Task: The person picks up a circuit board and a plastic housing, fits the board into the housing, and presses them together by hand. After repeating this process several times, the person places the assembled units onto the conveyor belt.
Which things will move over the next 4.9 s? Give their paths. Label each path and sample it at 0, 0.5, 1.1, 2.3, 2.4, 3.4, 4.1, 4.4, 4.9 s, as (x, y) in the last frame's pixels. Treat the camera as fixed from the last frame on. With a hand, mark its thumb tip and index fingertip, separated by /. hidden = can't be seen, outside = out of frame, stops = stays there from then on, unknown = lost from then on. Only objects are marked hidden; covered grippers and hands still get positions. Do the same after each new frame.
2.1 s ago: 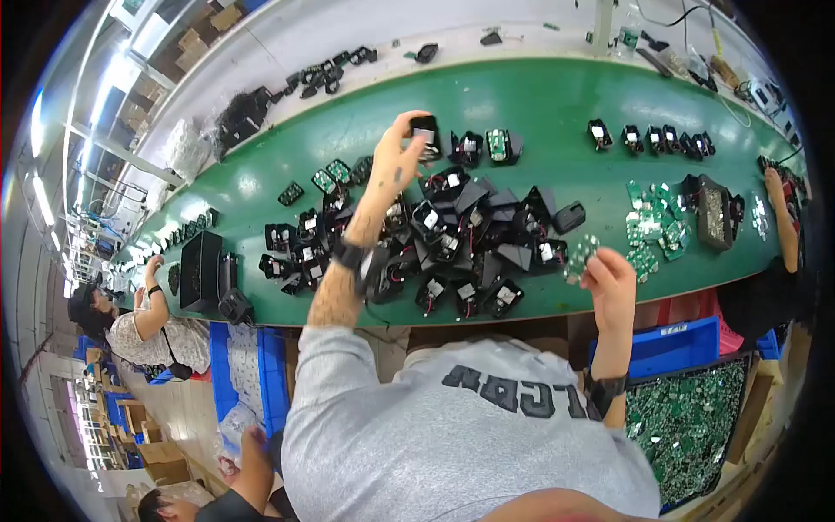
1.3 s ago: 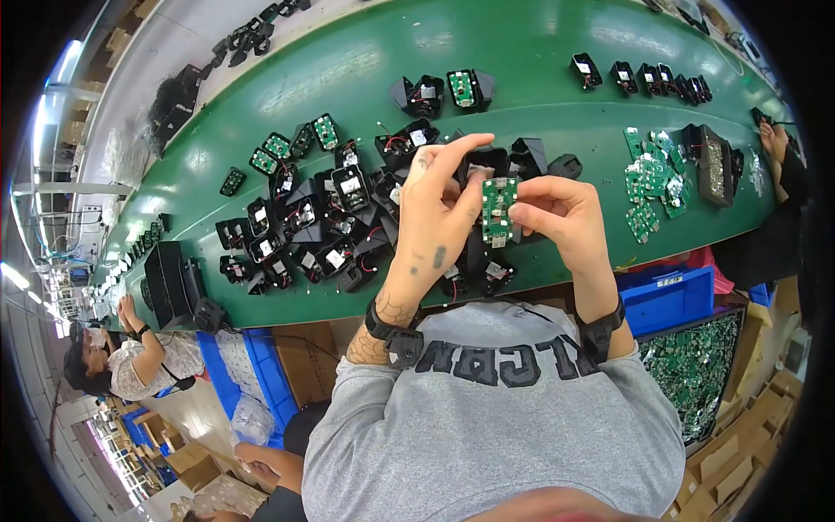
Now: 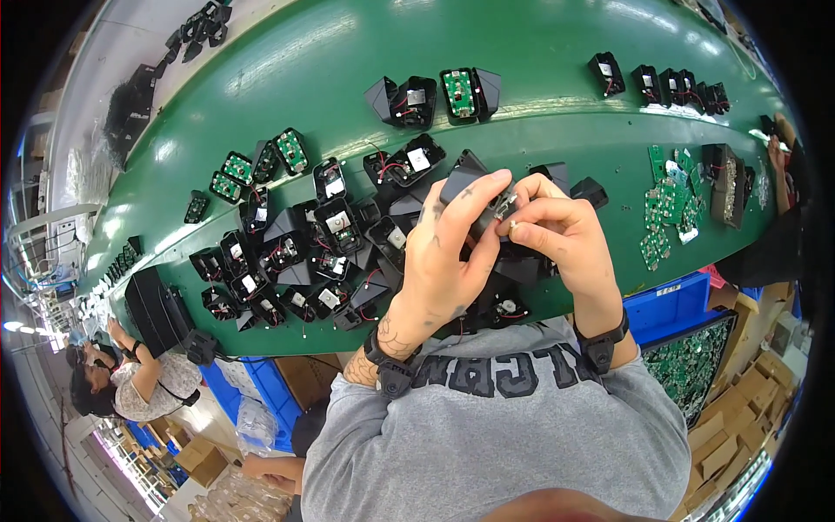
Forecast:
black plastic housing: (475, 202) (491, 208) (495, 218) (502, 224) (502, 224) (518, 268) (436, 210) (390, 181) (312, 136)
green circuit board: (505, 206) (524, 217) (516, 227) (513, 232) (510, 233) hidden hidden hidden (314, 136)
black plastic housing: (382, 99) (382, 99) (382, 99) (382, 99) (382, 99) (382, 99) (382, 99) (353, 110) (470, 205)
green circuit board: hidden hidden hidden hidden hidden hidden (636, 205) (616, 202) (529, 262)
left hand: (495, 225)/(495, 174) (488, 241)/(516, 188) (507, 248)/(511, 194) (507, 251)/(501, 176) (511, 252)/(502, 176) (504, 269)/(525, 252) (340, 100)/(313, 99) (349, 98)/(333, 91) (465, 205)/(447, 154)
right hand: (514, 235)/(509, 230) (509, 244)/(511, 239) (517, 243)/(521, 205) (525, 232)/(534, 207) (525, 232)/(535, 206) (526, 277)/(523, 228) (635, 221)/(652, 211) (626, 218)/(636, 211) (563, 238)/(553, 210)

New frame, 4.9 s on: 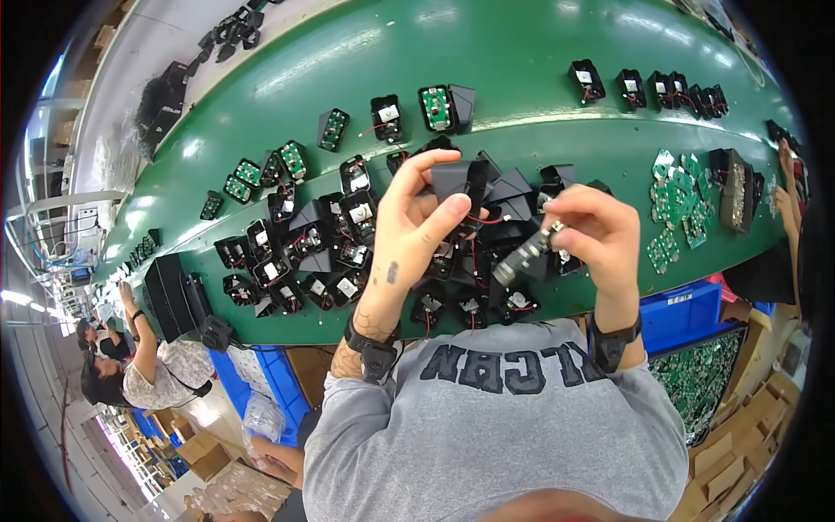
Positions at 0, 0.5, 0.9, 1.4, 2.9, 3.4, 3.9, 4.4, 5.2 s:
black plastic housing: (461, 189) (482, 208) (494, 217) (483, 196) (512, 205) (518, 210) (528, 218) (529, 216) (537, 213)
green circuit board: (526, 254) (530, 232) (518, 224) (509, 198) (534, 206) (539, 209) (548, 214) (542, 215) (550, 218)
left hand: (465, 197)/(452, 155) (490, 222)/(478, 175) (517, 253)/(495, 179) (507, 224)/(474, 161) (516, 228)/(501, 167) (508, 233)/(512, 178) (513, 238)/(525, 188) (525, 227)/(515, 183) (539, 233)/(519, 169)
right hand: (558, 232)/(548, 205) (541, 209)/(532, 192) (532, 212)/(528, 187) (531, 221)/(532, 208) (537, 221)/(528, 223) (533, 222)/(520, 218) (536, 226)/(530, 226) (542, 225)/(535, 217) (550, 229)/(550, 211)

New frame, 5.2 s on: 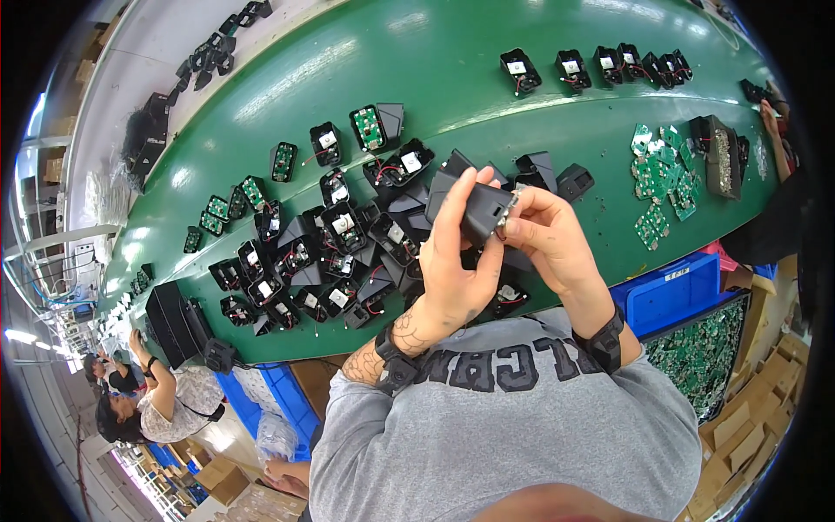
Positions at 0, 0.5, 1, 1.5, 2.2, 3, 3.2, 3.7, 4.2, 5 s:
black plastic housing: (484, 213) (490, 216) (491, 210) (504, 212) (514, 217) (453, 188) (443, 99) (439, 92) (431, 95) (431, 95)
green circuit board: (508, 213) (526, 211) (507, 218) (510, 217) (514, 217) (447, 191) (443, 99) (439, 90) (431, 94) (431, 94)
black plastic housing: (326, 144) (326, 144) (326, 144) (326, 144) (326, 144) (326, 144) (326, 144) (312, 154) (397, 207) (510, 202)
left hand: (498, 230)/(466, 168) (507, 239)/(482, 160) (488, 222)/(484, 159) (515, 234)/(487, 159) (522, 229)/(512, 169) (472, 187)/(446, 148) (320, 152)/(298, 125) (310, 150)/(305, 138) (399, 196)/(395, 185) (478, 220)/(456, 169)
right hand: (509, 224)/(509, 205) (542, 189)/(529, 181) (519, 212)/(524, 182) (524, 210)/(535, 186) (522, 213)/(509, 173) (469, 184)/(440, 147) (445, 96)/(427, 79) (440, 91)/(426, 70) (424, 239)/(414, 228) (583, 211)/(573, 201)

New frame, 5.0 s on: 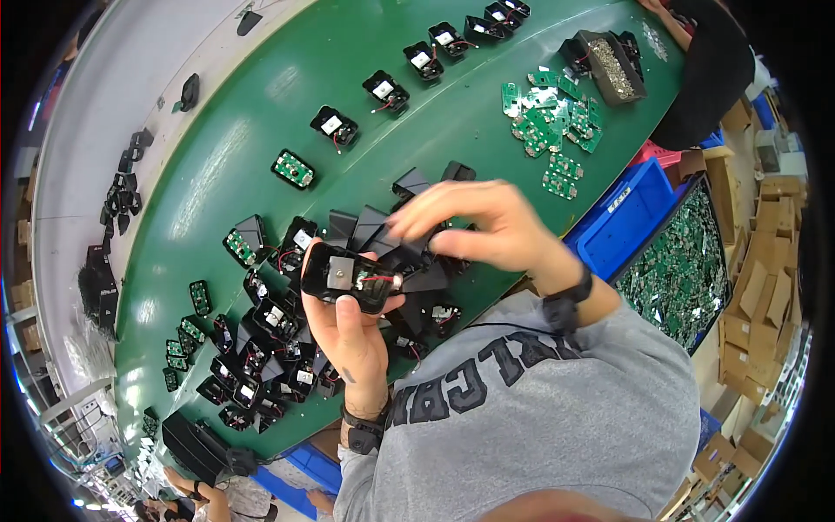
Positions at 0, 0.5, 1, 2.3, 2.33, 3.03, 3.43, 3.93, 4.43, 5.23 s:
black plastic housing: (346, 277) (361, 266) (376, 268) (389, 250) (390, 252) (401, 260) (391, 256) (379, 267) (383, 277) (389, 291)
green circuit board: (555, 184) (550, 185) (529, 183) (471, 230) (469, 234) (444, 253) (406, 247) stops
left hand: (339, 297)/(317, 249) (355, 282)/(329, 240) (375, 283)/(344, 244) (411, 270)/(365, 222) (412, 273)/(367, 222) (426, 282)/(377, 229) (421, 270)/(371, 226) (413, 272)/(356, 245) (404, 265)/(354, 258) (402, 276)/(364, 281)
right hand: (441, 233)/(426, 228) (563, 196)/(564, 179) (539, 193)/(540, 185) (478, 224)/(473, 220) (473, 229)/(469, 225) (454, 249)/(452, 238) (450, 258)/(434, 234) (424, 250)/(420, 236) (410, 263)/(406, 261) (405, 265)/(399, 270)

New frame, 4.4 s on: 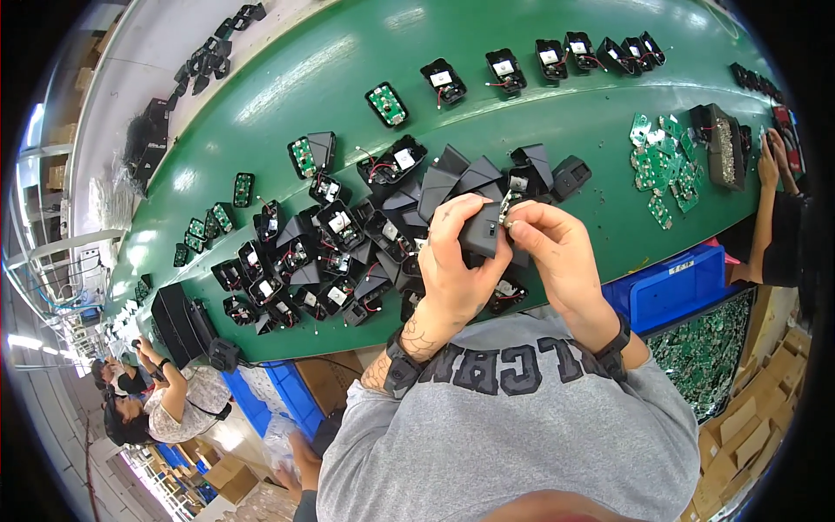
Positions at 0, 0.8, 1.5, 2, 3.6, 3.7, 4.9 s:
black plastic housing: (480, 230) (483, 246) (479, 226) (479, 214) (317, 136) stops
green circuit board: (505, 209) (498, 214) (501, 221) (495, 220) (320, 136) stops
black plastic housing: (322, 149) (322, 149) (322, 149) (322, 149) (322, 149) (322, 149) (267, 168)
green circuit board: (660, 213) (660, 213) (660, 213) (660, 213) (660, 213) (652, 207) (613, 201)
left hand: (501, 228)/(469, 196) (496, 237)/(476, 221) (504, 258)/(470, 192) (474, 226)/(474, 174) (310, 117)/(297, 104) (299, 117)/(285, 107) (279, 162)/(285, 152)
right hand: (513, 228)/(508, 224) (508, 227)/(499, 230) (517, 213)/(516, 201) (508, 219)/(512, 207) (659, 226)/(667, 216) (656, 225)/(665, 216) (617, 211)/(623, 189)

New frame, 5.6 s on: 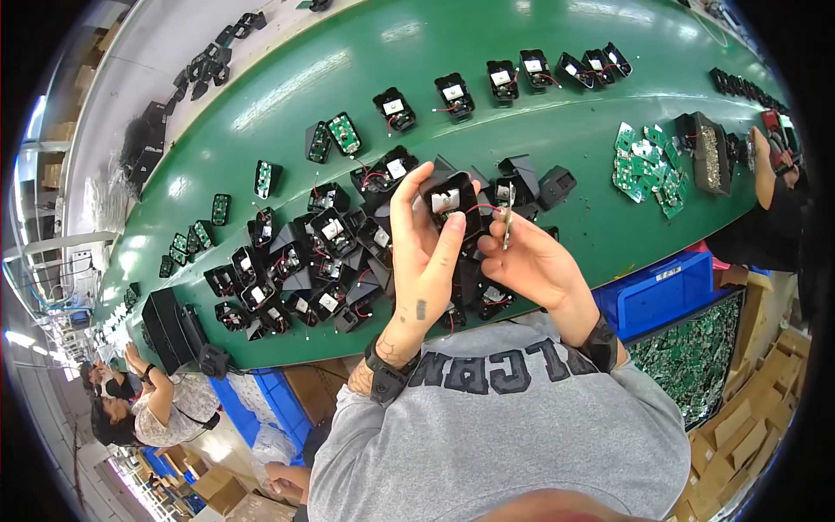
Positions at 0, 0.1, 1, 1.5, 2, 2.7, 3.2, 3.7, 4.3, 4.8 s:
black plastic housing: (450, 204) (460, 208) (484, 215) (487, 216) (481, 216) (476, 215) (475, 214) (459, 203) (461, 202) (470, 212)
green circuit board: (508, 224) (510, 217) (530, 203) (509, 211) (496, 217) (497, 221) (486, 219) (486, 207) (485, 209) (498, 210)
left hand: (461, 217)/(429, 164) (464, 220)/(435, 167) (494, 236)/(474, 180) (503, 240)/(488, 180) (501, 230)/(484, 182) (486, 240)/(469, 171) (494, 236)/(454, 160) (481, 226)/(433, 155) (480, 227)/(436, 159) (474, 232)/(448, 164)
right hand: (516, 219)/(495, 210) (517, 219)/(492, 207) (524, 210)/(509, 203) (522, 221)/(522, 212) (516, 235)/(514, 224) (507, 246)/(500, 235) (512, 241)/(509, 232) (517, 221)/(522, 215) (504, 227)/(505, 220) (496, 240)/(500, 236)

